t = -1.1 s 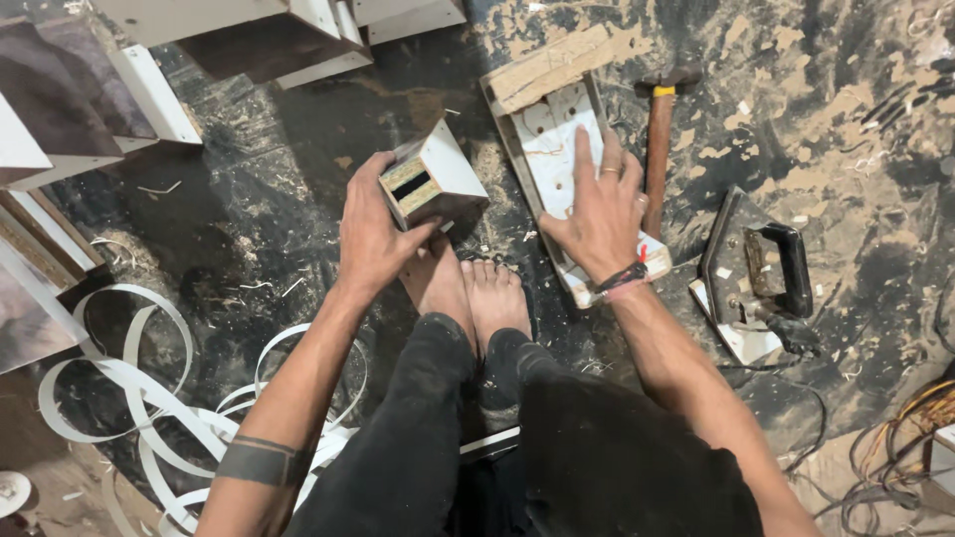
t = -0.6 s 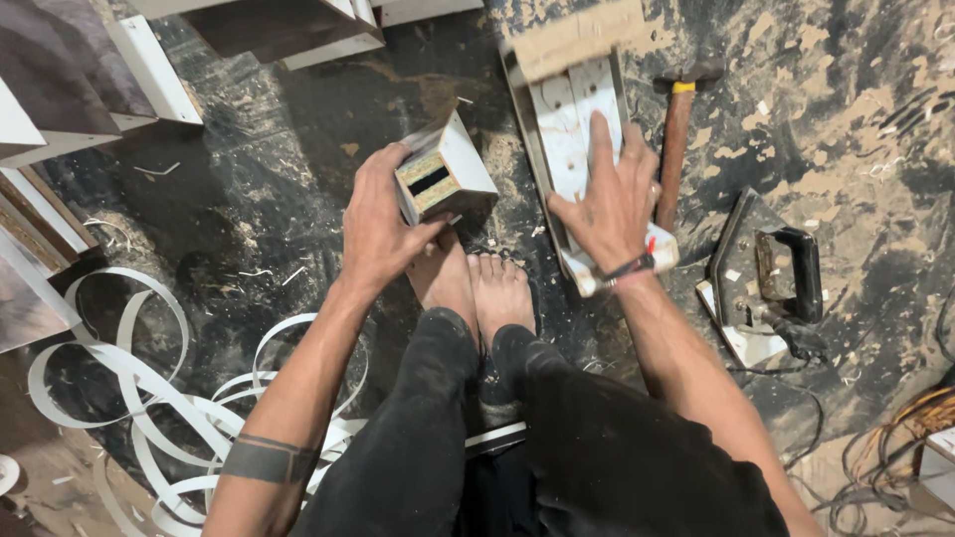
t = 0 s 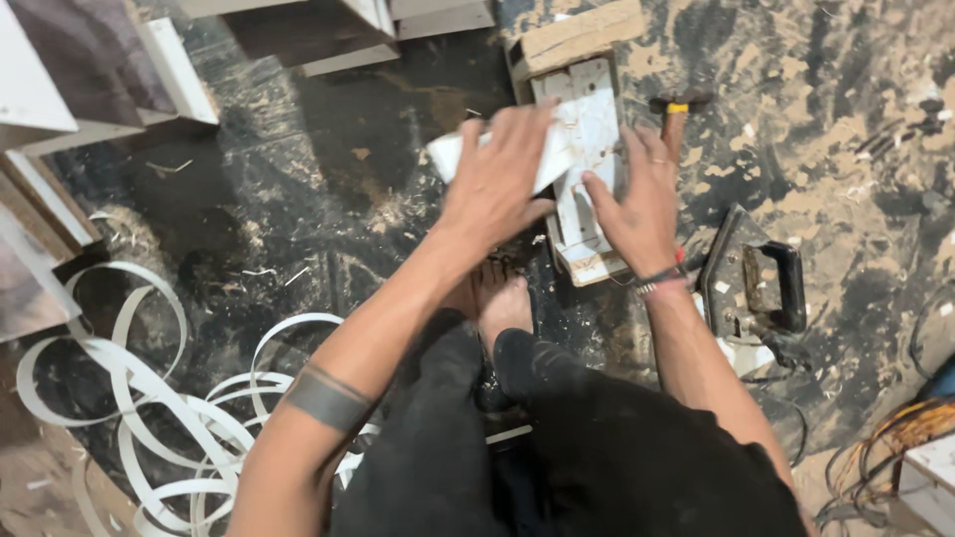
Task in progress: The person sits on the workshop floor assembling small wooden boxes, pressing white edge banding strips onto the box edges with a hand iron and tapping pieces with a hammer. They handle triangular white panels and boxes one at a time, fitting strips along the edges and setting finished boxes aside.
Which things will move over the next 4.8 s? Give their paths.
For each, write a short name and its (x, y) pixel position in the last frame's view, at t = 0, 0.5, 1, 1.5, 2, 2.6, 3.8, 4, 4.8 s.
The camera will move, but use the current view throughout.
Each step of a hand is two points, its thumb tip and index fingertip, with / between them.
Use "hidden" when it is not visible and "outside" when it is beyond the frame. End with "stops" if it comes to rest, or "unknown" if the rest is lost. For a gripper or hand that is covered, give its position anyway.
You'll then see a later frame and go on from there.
white tapered wooden box: (500, 157) (504, 164) (499, 168) (493, 169) (494, 164) (511, 170) (486, 180) stops
wooden-handled hammer: (675, 137) (675, 137) (675, 137) (675, 137) (675, 137) (675, 137) (675, 137) (666, 163) (687, 157)
left hand: (555, 209)/(545, 99) (485, 191)/(461, 161) (474, 187)/(457, 161) (473, 186)/(456, 167) (475, 183)/(456, 166) (496, 186)/(478, 168) (422, 182)/(423, 175) (424, 225)/(424, 219) (470, 242)/(450, 201)
right hand: (583, 177)/(626, 126) (555, 178)/(578, 136) (597, 182)/(638, 137) (600, 224)/(650, 177) (611, 235)/(634, 213) (635, 235)/(649, 217) (684, 210)/(678, 202) (649, 202)/(671, 195) (660, 192)/(655, 185)

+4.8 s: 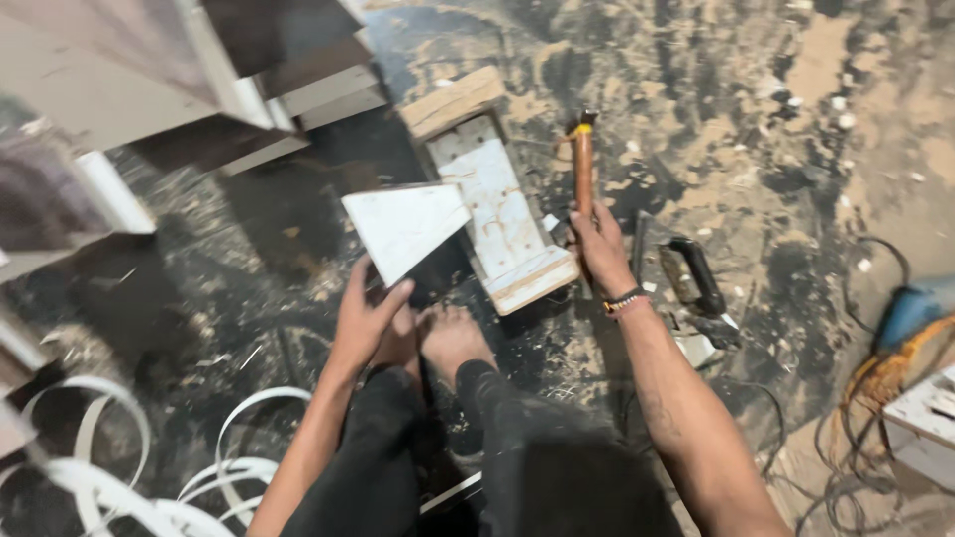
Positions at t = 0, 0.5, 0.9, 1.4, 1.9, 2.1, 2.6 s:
wooden-handled hammer: (583, 175) (555, 186) (578, 206) (565, 210) (578, 215) (590, 226) (595, 244)
left hand: (406, 285)/(384, 253) (390, 265)/(370, 247) (393, 285)/(386, 265) (406, 346)/(438, 309) (525, 294)/(532, 253) (521, 293)/(530, 255) (515, 295)/(532, 254)
right hand: (571, 208)/(568, 203) (553, 223)/(565, 207) (573, 258)/(591, 235) (569, 269)/(587, 243) (575, 271)/(590, 257) (593, 276)/(582, 264) (610, 281)/(593, 262)

